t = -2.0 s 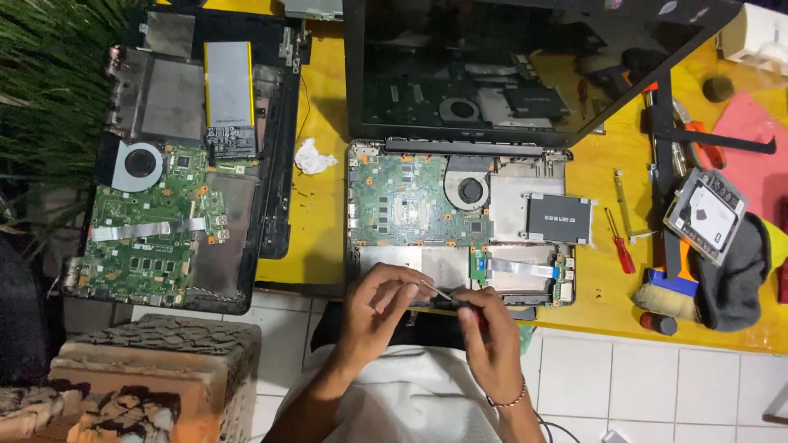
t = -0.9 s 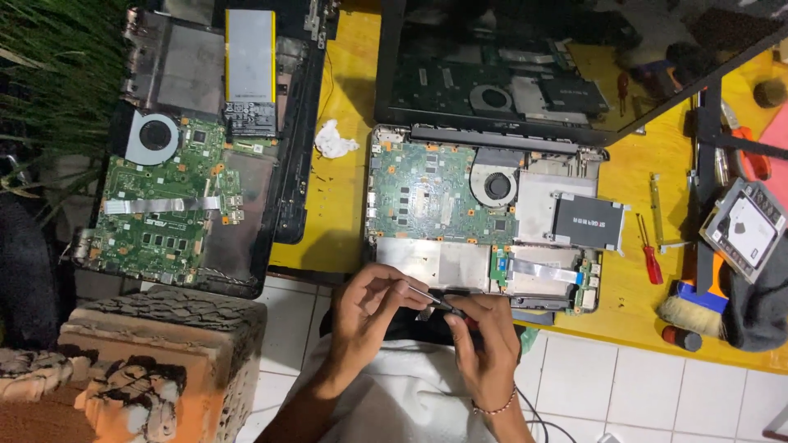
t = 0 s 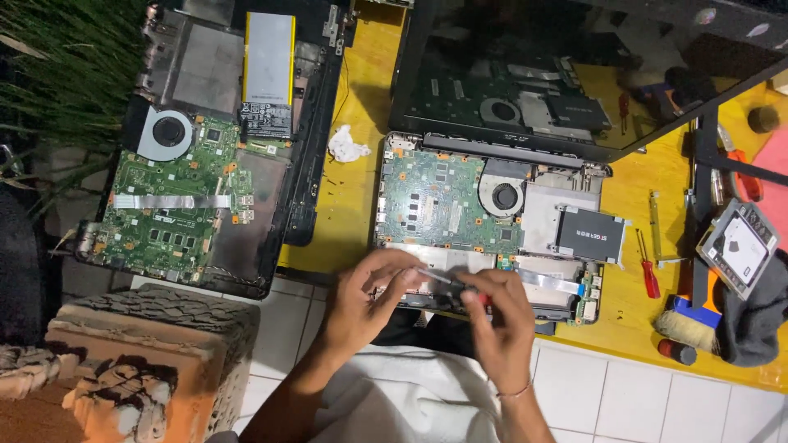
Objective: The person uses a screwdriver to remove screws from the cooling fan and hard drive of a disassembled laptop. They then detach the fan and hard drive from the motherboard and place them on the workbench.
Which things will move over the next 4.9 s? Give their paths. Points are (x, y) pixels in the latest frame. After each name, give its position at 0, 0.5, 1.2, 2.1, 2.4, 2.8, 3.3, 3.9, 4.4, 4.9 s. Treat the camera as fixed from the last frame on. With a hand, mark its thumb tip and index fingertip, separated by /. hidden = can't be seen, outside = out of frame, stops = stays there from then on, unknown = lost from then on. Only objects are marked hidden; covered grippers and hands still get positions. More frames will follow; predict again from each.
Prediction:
red and black handled screwdriver: (458, 287) (458, 184) (429, 174) hidden hidden hidden hidden hidden hidden hidden
left hand: (412, 276)/(421, 267) (382, 201)/(376, 170) (378, 202)/(371, 168) (386, 203)/(375, 168) stops
right hand: (464, 293)/(461, 277) (460, 184)/(459, 177) (436, 176)/(424, 172) (411, 163)/(389, 136) (401, 164)/(388, 131) (400, 161)/(389, 146) (396, 165)/(383, 143) (406, 160)/(405, 147) (418, 173)/(395, 135) (410, 166)/(396, 136)

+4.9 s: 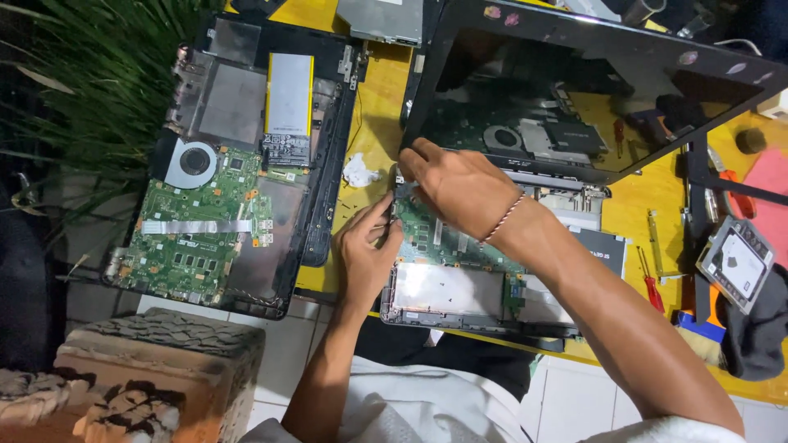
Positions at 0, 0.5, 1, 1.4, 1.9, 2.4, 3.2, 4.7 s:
red and black handled screwdriver: hidden hidden hidden (453, 170) (642, 291) (685, 348) (665, 278) (662, 301)
left hand: (397, 227)/(387, 193) (397, 225)/(387, 192) (398, 226)/(389, 194) (397, 225)/(389, 193) (406, 213)/(390, 185) (406, 197)/(385, 179) (407, 196)/(381, 176) (405, 216)/(385, 190)
right hand: (420, 190)/(406, 162) (414, 192)/(403, 162) (421, 194)/(396, 170) (459, 188)/(453, 167) (643, 292)/(659, 286) (720, 357)/(692, 339) (662, 283)/(670, 276) (647, 298)/(653, 287)

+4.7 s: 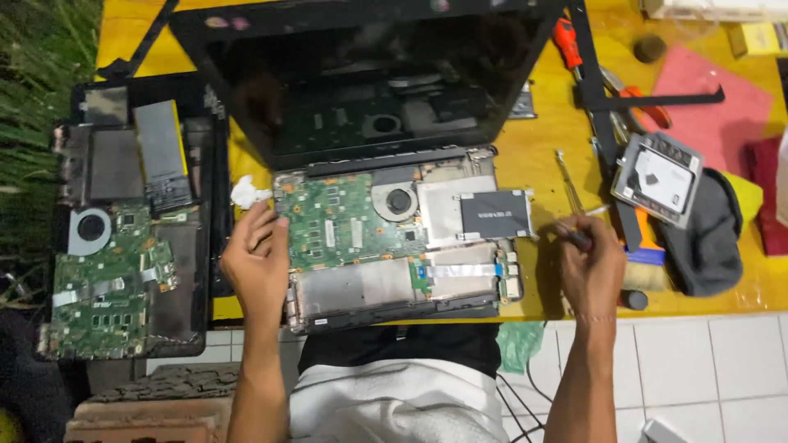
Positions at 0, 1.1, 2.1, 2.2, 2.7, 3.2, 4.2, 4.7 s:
red and black handled screwdriver: (575, 237) (388, 329) (393, 329) (395, 331) (412, 334) (448, 320) (487, 296) (486, 297)
left hand: (284, 222)/(260, 203) (349, 320)/(359, 311) (352, 326)/(357, 318) (351, 329)/(358, 320) (355, 329)/(367, 322) (389, 299)/(394, 284) (419, 249)/(418, 244) (420, 252)/(417, 248)
right hand: (561, 238)/(563, 226) (397, 338)/(389, 323) (400, 338)/(399, 320) (401, 341)/(396, 321) (417, 339)/(419, 331) (451, 329)/(455, 320) (492, 303)/(500, 298) (490, 303)/(495, 298)

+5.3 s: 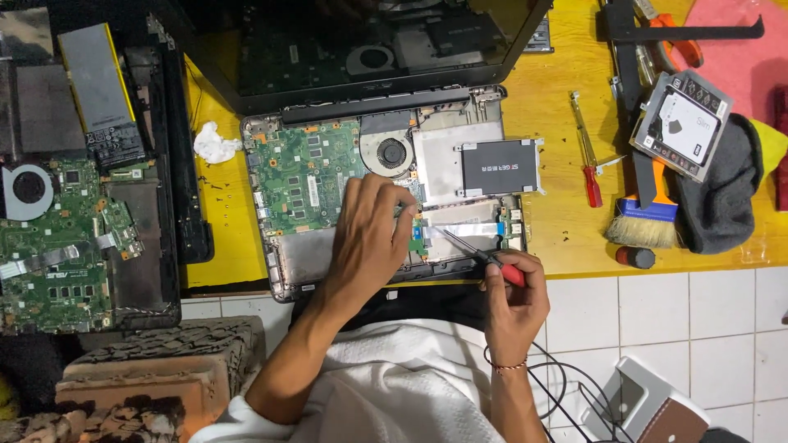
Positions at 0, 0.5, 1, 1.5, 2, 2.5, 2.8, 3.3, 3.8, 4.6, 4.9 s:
red and black handled screwdriver: (490, 261) (498, 265) (496, 264) (499, 265) (505, 269) (509, 253) (420, 271) (438, 278) (446, 273) (424, 288) (411, 285)
left hand: (408, 207)/(406, 203) (417, 207)/(417, 204) (405, 214)/(410, 223) (408, 196)/(416, 207) (416, 183)/(434, 177) (323, 208)/(325, 191) (325, 257)/(333, 247) (337, 260)/(343, 258) (364, 274)/(371, 261) (374, 267)/(382, 250) (366, 260)/(377, 249)
right hand: (493, 266)/(499, 262) (502, 270)/(507, 265) (501, 270)/(507, 265) (504, 271)/(508, 267) (509, 272)/(516, 266) (510, 252)/(521, 246) (422, 271)/(429, 266) (441, 277)/(451, 274) (449, 273)/(460, 269) (432, 293)/(439, 291) (416, 295)/(428, 299)

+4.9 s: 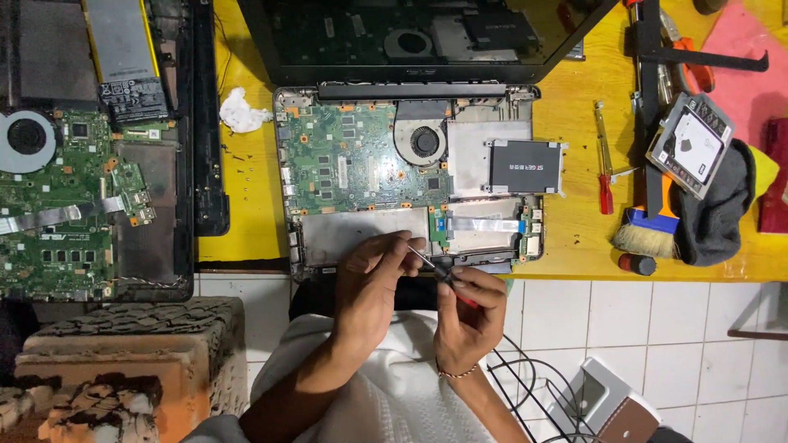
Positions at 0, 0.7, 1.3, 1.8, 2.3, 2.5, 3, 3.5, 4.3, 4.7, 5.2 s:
red and black handled screwdriver: (443, 274) (490, 219) (484, 214) (470, 203) hidden hidden hidden hidden hidden hidden hidden
left hand: (401, 247)/(410, 237) (429, 246)/(439, 234) (427, 245)/(434, 237) (428, 246)/(433, 241) (435, 267)/(438, 239) (434, 266)/(435, 235) (434, 268)/(436, 235) (436, 267)/(437, 237) (437, 270)/(441, 234) stops
right hand: (447, 285)/(459, 289) (499, 224)/(499, 217) (495, 222)/(494, 215) (479, 214)/(467, 208) (467, 201)/(456, 190) (439, 203)/(462, 192) (464, 207)/(453, 189) (451, 203)/(448, 178) (455, 207)/(445, 182) (465, 207)/(455, 180) (474, 216)/(446, 183)

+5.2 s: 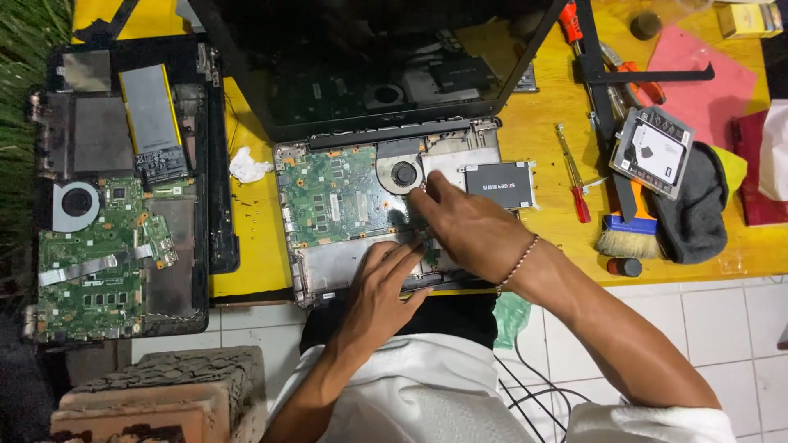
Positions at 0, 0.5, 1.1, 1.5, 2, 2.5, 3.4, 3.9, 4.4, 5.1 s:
red and black handled screwdriver: hidden hidden hidden hidden hidden hidden hidden (452, 242) (553, 226) (558, 181)
left hand: (427, 286)/(427, 250) (431, 286)/(430, 249) (431, 287)/(431, 252) (431, 287)/(429, 253) (433, 287)/(429, 252) (431, 288)/(426, 252) (429, 289)/(425, 252) (417, 265)/(405, 248) (350, 263)/(352, 258) (377, 261)/(374, 242)
right hand: (445, 229)/(417, 204) (443, 208)/(421, 190) (441, 220)/(419, 197) (439, 221)/(419, 197) (457, 234)/(415, 201) (455, 222)/(423, 196) (449, 223)/(419, 197) (451, 256)/(440, 233) (554, 224)/(564, 219) (527, 184)/(548, 195)

